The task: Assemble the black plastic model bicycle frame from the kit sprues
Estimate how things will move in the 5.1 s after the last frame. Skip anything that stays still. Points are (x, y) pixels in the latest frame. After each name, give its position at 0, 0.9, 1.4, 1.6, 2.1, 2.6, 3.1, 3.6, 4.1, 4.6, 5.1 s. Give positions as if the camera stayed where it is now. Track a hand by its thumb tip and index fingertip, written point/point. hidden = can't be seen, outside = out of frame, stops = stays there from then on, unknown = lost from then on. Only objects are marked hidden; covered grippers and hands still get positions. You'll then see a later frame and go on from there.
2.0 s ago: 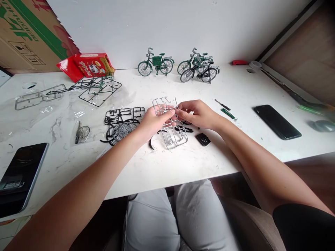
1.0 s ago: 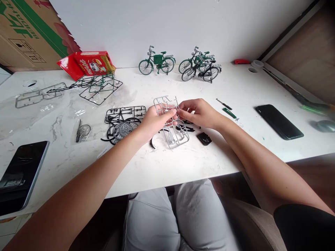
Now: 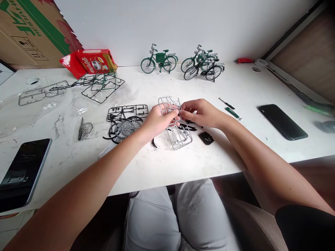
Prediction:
left hand: (178, 110)/(178, 109) (178, 112)/(177, 109) (178, 112)/(177, 109) (178, 112)/(176, 109) (178, 112)/(177, 109) (178, 112)/(177, 110) (178, 112)/(177, 110) (178, 112)/(178, 109) (178, 112)/(178, 111) (179, 112)/(176, 109) (179, 110)/(172, 104)
right hand: (178, 113)/(184, 119) (179, 113)/(183, 119) (178, 110)/(182, 120) (178, 110)/(183, 120) (178, 111)/(184, 120) (178, 112)/(184, 121) (178, 111)/(185, 120) (178, 110)/(184, 119) (179, 110)/(184, 120) (178, 110)/(182, 114) (186, 107)/(180, 107)

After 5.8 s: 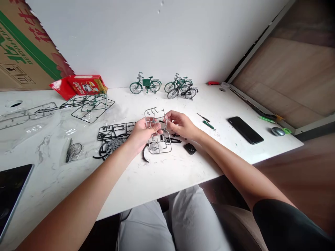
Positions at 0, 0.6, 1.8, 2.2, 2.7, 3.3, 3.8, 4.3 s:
silver plastic parts sprue: (158, 130) (155, 123) (166, 125) (166, 123) (166, 124) (164, 124) stops
left hand: (162, 124)/(156, 120) (157, 116)/(151, 114) (169, 127)/(168, 116) (168, 125)/(167, 113) (167, 127)/(167, 115) (164, 125)/(164, 114) (165, 125)/(163, 113) (165, 125)/(162, 116)
right hand: (165, 122)/(165, 122) (165, 126)/(166, 123) (165, 119)/(162, 118) (165, 115)/(165, 119) (166, 116)/(166, 117) (162, 116)/(160, 117) (163, 114)/(162, 117) (164, 117)/(161, 116)

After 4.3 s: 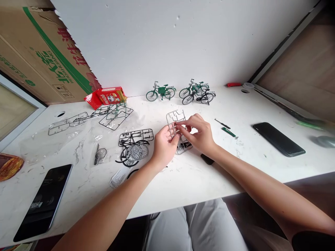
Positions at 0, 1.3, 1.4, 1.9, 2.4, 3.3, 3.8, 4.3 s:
silver plastic parts sprue: (178, 132) (181, 132) (180, 132) (181, 133) (181, 134) (181, 138) (171, 128) (167, 126)
left hand: (181, 133)/(178, 124) (183, 135)/(178, 129) (183, 135)/(177, 130) (182, 136)/(177, 126) (178, 126)/(180, 126) (177, 126)/(180, 133) (160, 116)/(164, 122) (153, 115)/(159, 120)
right hand: (180, 126)/(176, 125) (181, 125)/(179, 125) (179, 127)/(178, 125) (181, 124)/(181, 128) (178, 130)/(180, 132) (178, 131)/(179, 131) (187, 123)/(188, 125) (185, 126)/(184, 119)

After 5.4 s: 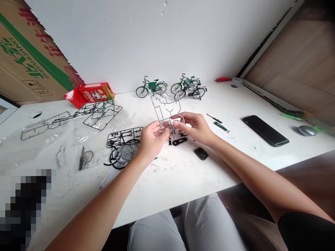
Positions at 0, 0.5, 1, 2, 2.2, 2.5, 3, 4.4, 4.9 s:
silver plastic parts sprue: (169, 116) (184, 119) (186, 119) (181, 121) (181, 120) (185, 120) (187, 119) (189, 123) (184, 117)
left hand: (172, 127)/(170, 125) (177, 128)/(176, 134) (173, 130)/(167, 123) (168, 130)/(172, 130) (168, 131)/(173, 131) (171, 131)/(175, 130) (175, 130)/(178, 128) (178, 126)/(179, 132) (177, 128)/(178, 124)
right hand: (173, 124)/(171, 119) (175, 128)/(176, 129) (174, 119)/(176, 123) (170, 124)/(171, 130) (172, 123)/(172, 129) (175, 121)/(175, 126) (178, 120)/(179, 125) (175, 130)/(178, 130) (176, 120)/(182, 125)

